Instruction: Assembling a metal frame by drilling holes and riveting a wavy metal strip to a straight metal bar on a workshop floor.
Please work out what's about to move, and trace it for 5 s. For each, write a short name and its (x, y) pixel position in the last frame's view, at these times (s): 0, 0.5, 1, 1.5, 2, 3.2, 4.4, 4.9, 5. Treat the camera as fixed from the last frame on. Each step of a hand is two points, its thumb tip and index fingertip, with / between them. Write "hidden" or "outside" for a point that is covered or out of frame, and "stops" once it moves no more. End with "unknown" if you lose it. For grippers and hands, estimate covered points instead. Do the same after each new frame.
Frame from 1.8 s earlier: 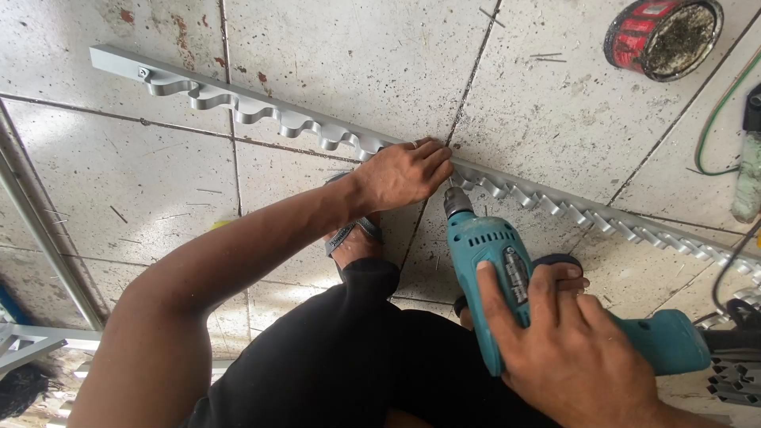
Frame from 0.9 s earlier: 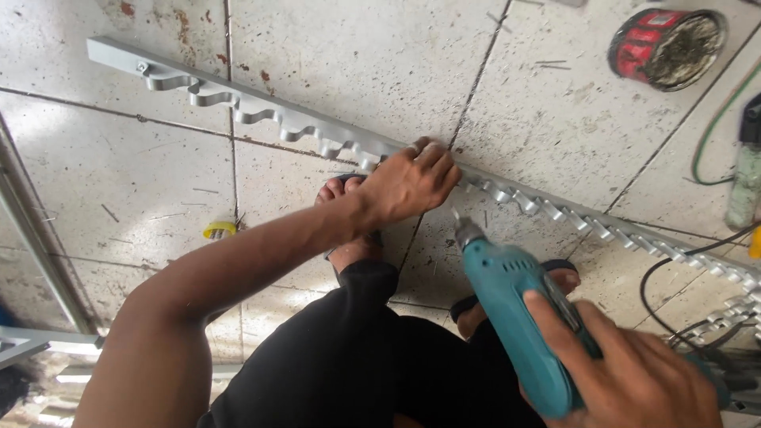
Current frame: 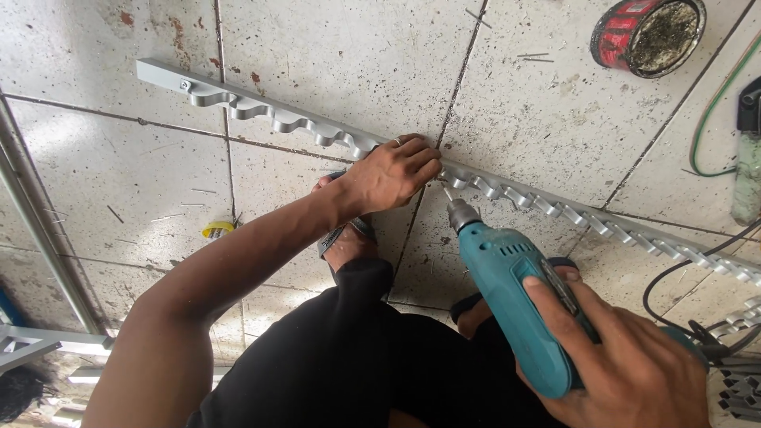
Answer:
teal electric drill: (523, 297) (506, 270) (482, 267) (475, 252) (528, 326) (476, 260) (435, 242) (517, 315) (539, 325)
metal bar with wavy strip: (482, 182) (469, 178) (469, 175) (471, 176) (495, 181) (463, 171) (470, 173) stops
left hand: (428, 169)/(435, 168) (423, 166)/(432, 165) (426, 170)/(434, 162) (425, 167)/(430, 165) (450, 166)/(462, 156) (400, 156)/(404, 154) (394, 162)/(408, 152) (367, 171)/(393, 139) (334, 171)/(370, 137)
right hand: (526, 348)/(530, 280) (502, 330)/(509, 257) (501, 308)/(470, 250) (482, 275)/(461, 237) outside/(523, 306) (484, 323)/(475, 244) (449, 262)/(419, 227) (520, 387)/(523, 289) (534, 408)/(554, 294)

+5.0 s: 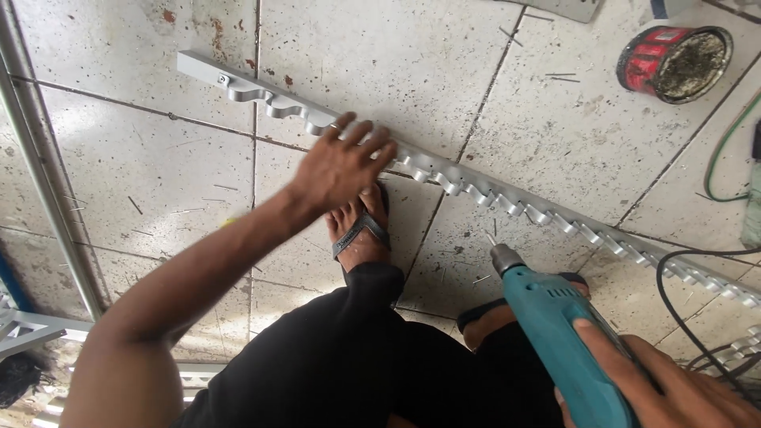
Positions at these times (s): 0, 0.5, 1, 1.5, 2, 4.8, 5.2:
teal electric drill: (561, 339) (550, 343) (501, 275) (493, 266) (445, 261) hidden (639, 276)
metal bar with wavy strip: (493, 190) (518, 202) (507, 196) (501, 191) (502, 195) (543, 184) (497, 160)
left hand: (356, 175)/(395, 144) (425, 170)/(442, 167) (414, 174)/(425, 161) (415, 166)/(422, 161) (412, 177)/(427, 164) (373, 116)/(386, 60) (423, 136)/(423, 116)
right hand: (552, 421)/(579, 309) (559, 408)/(561, 322) (502, 340)/(505, 257) (496, 328)/(495, 250) (453, 280)/(430, 245) unknown

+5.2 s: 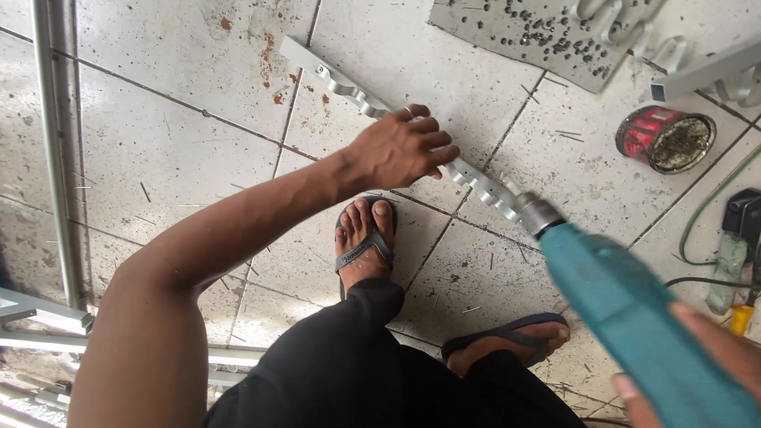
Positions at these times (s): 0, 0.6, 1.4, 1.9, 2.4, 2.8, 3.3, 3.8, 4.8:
teal electric drill: (630, 321) (528, 267) (495, 238) (474, 242) (471, 224) (513, 265) (505, 251) (454, 214) (411, 205)
metal bar with wavy strip: (509, 202) (516, 202) (517, 197) (517, 200) (503, 191) (498, 199) (438, 156) (448, 164) (468, 183)
left hand: (445, 171)/(447, 154) (435, 147)/(427, 147) (428, 140)/(423, 145) (422, 140)/(417, 146) (415, 145)/(399, 149) (423, 141)/(404, 150) (397, 151)/(396, 127) (395, 125)/(388, 125) (392, 121)/(385, 124)
right hand: (622, 379)/(683, 296) (513, 321)/(552, 248) (486, 286)/(512, 216) (479, 300)/(476, 220) (481, 282)/(464, 207) (509, 347)/(529, 233) (504, 326)/(525, 213) (452, 269)/(463, 186) (428, 254)/(403, 185)

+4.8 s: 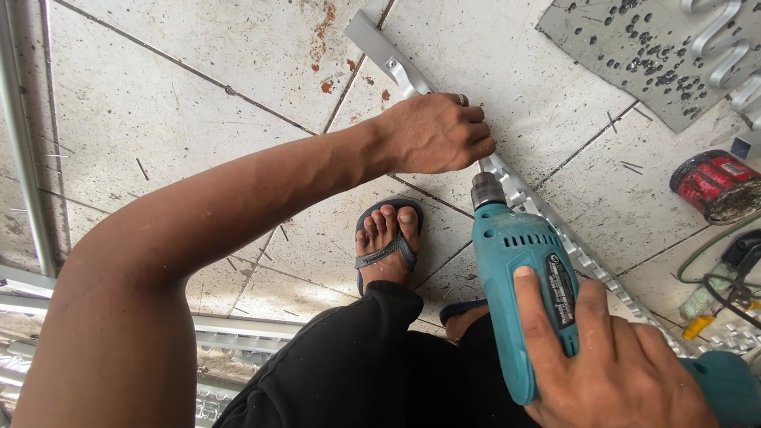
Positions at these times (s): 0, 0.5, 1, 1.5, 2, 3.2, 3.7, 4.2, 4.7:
teal electric drill: (535, 291) (535, 267) (618, 331) (571, 279) (551, 255) (518, 246) (530, 247) (564, 269) (510, 227)
metal bar with wavy strip: (556, 232) (566, 234) (512, 199) (476, 152) (496, 160) (488, 161) (481, 154) (441, 140) (417, 107)
left hand: (473, 138)/(465, 142) (473, 143)/(466, 144) (443, 125)/(445, 112) (446, 120)/(438, 118) (441, 115)/(438, 117) (439, 120)/(441, 117) (441, 121)/(439, 120) (397, 108)/(404, 89) (399, 71)/(401, 77)
right hand: (556, 355)/(526, 265) (555, 332)/(526, 245) (612, 402)/(654, 297) (567, 370)/(588, 245) (544, 335)/(558, 222) (558, 293)/(496, 227) (571, 378)/(511, 232) (580, 388)/(599, 254) (510, 320)/(518, 186)

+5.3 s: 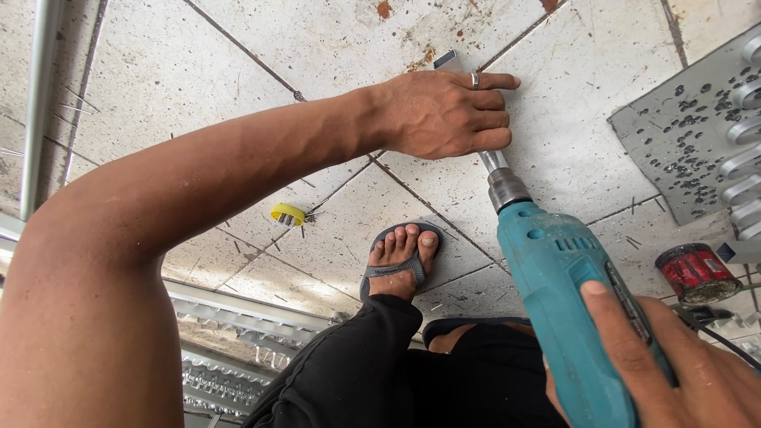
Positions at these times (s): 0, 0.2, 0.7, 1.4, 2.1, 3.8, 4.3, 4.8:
teal electric drill: (571, 307) (559, 320) (559, 301) hidden hidden outside outside outside
metal bar with wavy strip: (495, 160) (497, 163) (494, 162) (570, 292) (601, 341) (428, 256) (574, 253) outside
left hand: (497, 132)/(494, 137) (495, 128)/(492, 136) (484, 134)/(484, 138) (475, 129)/(491, 140) (525, 217)/(591, 172) (261, 156)/(335, 173) unknown
right hand: (549, 376)/(590, 277) (565, 347)/(556, 287) (578, 328)/(540, 283) unknown

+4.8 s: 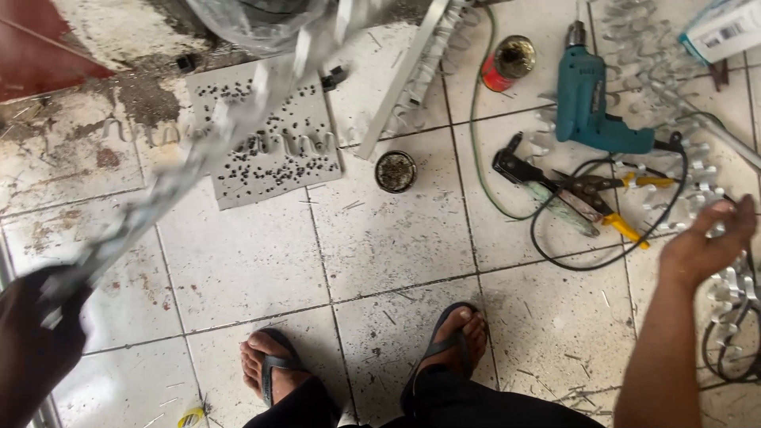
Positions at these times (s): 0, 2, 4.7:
metal bar with wavy strip: (244, 119) (403, 30) (403, 30)
left hand: (86, 286)/(72, 270) (353, 231)/(357, 205) unknown
right hand: (726, 202)/(747, 200) (569, 412)/outside outside

